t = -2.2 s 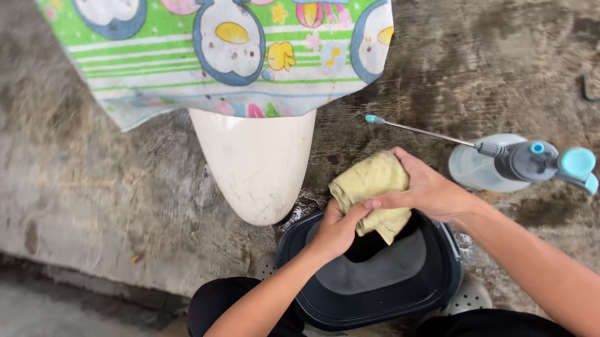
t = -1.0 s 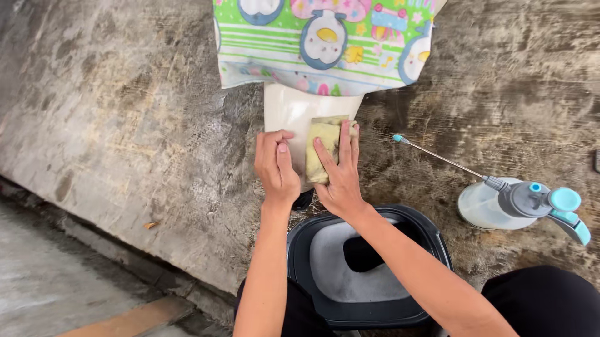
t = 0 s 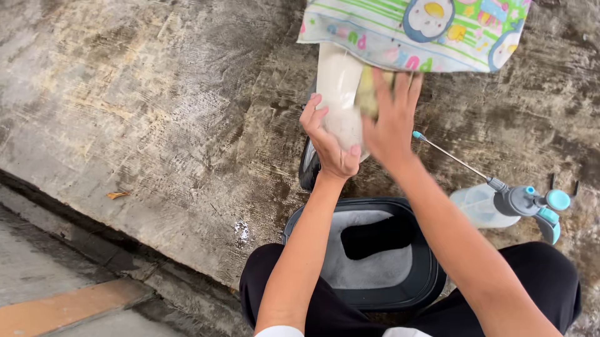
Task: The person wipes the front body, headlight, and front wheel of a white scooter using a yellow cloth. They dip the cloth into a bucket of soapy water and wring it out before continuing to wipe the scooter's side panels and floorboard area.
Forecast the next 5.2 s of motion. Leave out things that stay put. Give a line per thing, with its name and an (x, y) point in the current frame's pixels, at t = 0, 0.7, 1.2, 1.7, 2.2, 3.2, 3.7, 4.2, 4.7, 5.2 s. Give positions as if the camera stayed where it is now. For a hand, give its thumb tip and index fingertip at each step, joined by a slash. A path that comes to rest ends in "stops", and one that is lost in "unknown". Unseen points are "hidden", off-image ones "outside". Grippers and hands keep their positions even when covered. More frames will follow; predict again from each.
yellow cloth: (375, 91) (368, 107) (392, 106) (408, 79) (401, 86) (406, 169) (419, 143) (398, 91) (368, 104) (367, 105)
left hand: (357, 140)/(324, 103) (367, 147)/(337, 107) (375, 128)/(350, 90) (366, 101)/(348, 89) (355, 101)/(349, 94) (394, 114)/(372, 90) (400, 115)/(396, 91) (381, 109)/(375, 86) (385, 113)/(377, 87) (382, 115)/(377, 89)
right hand: (365, 105)/(377, 66) (364, 131)/(361, 101) (377, 133)/(390, 97) (411, 63)/(420, 48) (397, 79)/(416, 62) (409, 173)/(406, 154) (434, 140)/(426, 127) (386, 97)/(404, 84) (358, 116)/(369, 100) (359, 114)/(370, 106)

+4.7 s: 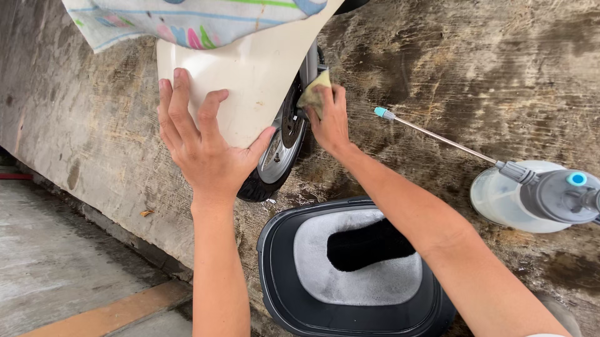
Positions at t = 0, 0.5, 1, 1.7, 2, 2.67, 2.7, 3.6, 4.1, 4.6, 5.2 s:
yellow cloth: (316, 91) (316, 93) (302, 114) (295, 150) (305, 100) (311, 121) (310, 124) (302, 157) (318, 109) (312, 108) (328, 108)
left hand: (272, 120)/(223, 95) (271, 124)/(228, 97) (267, 112)/(228, 91) (265, 114)/(230, 97) (271, 112)/(234, 94) (269, 110)/(233, 93) (269, 111)/(234, 94) (274, 109)/(237, 90) (276, 111)/(240, 92) (277, 110)/(244, 93) (362, 194)/(352, 194)
right hand: (309, 109)/(314, 87) (310, 107)/(320, 93) (302, 117)/(307, 112) (293, 152)/(296, 133) (298, 108)/(308, 82) (305, 128)/(306, 124) (304, 129)/(307, 127) (303, 164)/(300, 145) (320, 126)/(325, 105) (312, 112)/(314, 95) (324, 102)/(330, 96)

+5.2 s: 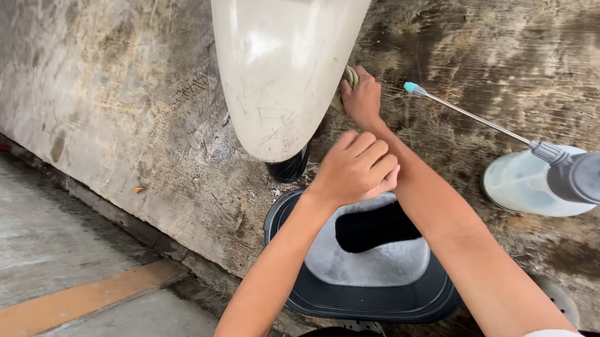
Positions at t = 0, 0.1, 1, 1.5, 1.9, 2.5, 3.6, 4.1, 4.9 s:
yellow cloth: (347, 84) (348, 86) (349, 85) (349, 93) (343, 102) (353, 112) hidden (348, 112) (351, 83)
left hand: (390, 168)/(380, 168) (391, 172)/(376, 173) (361, 184)/(352, 183) (367, 186)/(359, 176) (368, 185)/(360, 172) (367, 188)/(357, 175) (368, 191)/(358, 176) (368, 191)/(358, 177) (364, 185)/(356, 174)
right hand: (344, 77)/(349, 71) (346, 82)/(352, 77) (343, 93)/(342, 76) (341, 95)/(344, 77) (335, 101)/(342, 95) (353, 106)/(354, 98) (339, 93)/(337, 107) (342, 108)/(353, 104) (343, 68)/(346, 68)

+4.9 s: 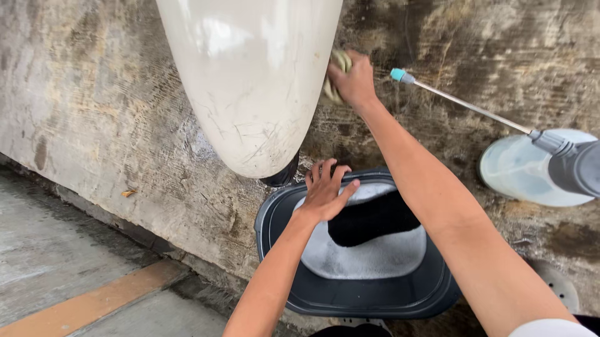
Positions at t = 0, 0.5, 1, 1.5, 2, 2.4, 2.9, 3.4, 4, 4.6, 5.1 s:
yellow cloth: (336, 75) (327, 49) (345, 128) (352, 142) (379, 167) (360, 148) (385, 124) outside (502, 86) (488, 72) outside
left hand: (357, 184)/(349, 171) (358, 189)/(349, 174) (362, 194)/(351, 177) (363, 193)/(326, 158) (380, 175)/(366, 148) (371, 157)/(348, 126) (402, 156)/(372, 105) outside (404, 88)/(429, 78) (393, 55)/(423, 46) (534, 6)/(499, 3)
right hand: (326, 60)/(329, 59) (317, 53)/(331, 66) (336, 126)/(351, 111) (361, 139)/(349, 121) (377, 153)/(370, 153) (352, 129)/(355, 139) (393, 95)/(374, 111) outside outside/(489, 23) outside outside

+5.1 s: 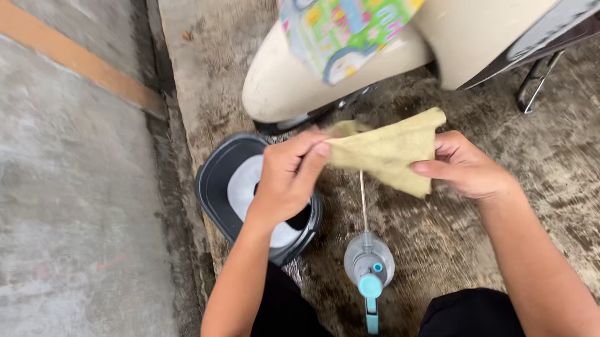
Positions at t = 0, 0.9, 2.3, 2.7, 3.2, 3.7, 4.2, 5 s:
yellow cloth: (386, 153) (393, 194) (430, 149) hidden hidden (476, 38) (460, 79) (499, 95)
left hand: (325, 146)/(331, 140) (363, 197)/(368, 187) (391, 131)/(394, 105) (401, 134)/(417, 133) (393, 144)/(404, 147) (385, 127)/(403, 132) (357, 111)/(347, 100) (394, 195)/(388, 193)
right hand: (419, 164)/(403, 146) (407, 181)/(401, 178) (440, 136)/(430, 128) unknown

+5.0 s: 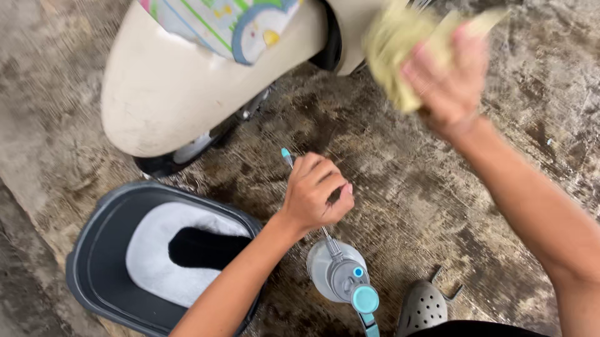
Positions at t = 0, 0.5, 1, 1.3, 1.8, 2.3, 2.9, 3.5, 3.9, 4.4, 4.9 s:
yellow cloth: (412, 51) (367, 74) (330, 76) (367, 95) (354, 93) (336, 88) (346, 68) (362, 38) (379, 87) (354, 104) (354, 78)
left hand: (350, 186)/(343, 186) (351, 179)/(344, 179) (334, 186)/(327, 188) (325, 184)/(318, 186) (332, 181)/(325, 183) (333, 179)/(326, 180) (335, 179)/(328, 179) (342, 184)/(331, 190) (328, 201)/(317, 207) (322, 193)/(312, 199) (342, 189)/(331, 193)
right hand: (395, 70)/(407, 59) (369, 85)/(354, 73) (351, 89)/(339, 80) (365, 105)/(355, 97) (359, 100)/(339, 92) (349, 87)/(337, 85) (359, 72)/(346, 61) (376, 51)/(359, 38) (375, 105)/(351, 98) (363, 110)/(343, 96) (351, 93)/(329, 83)

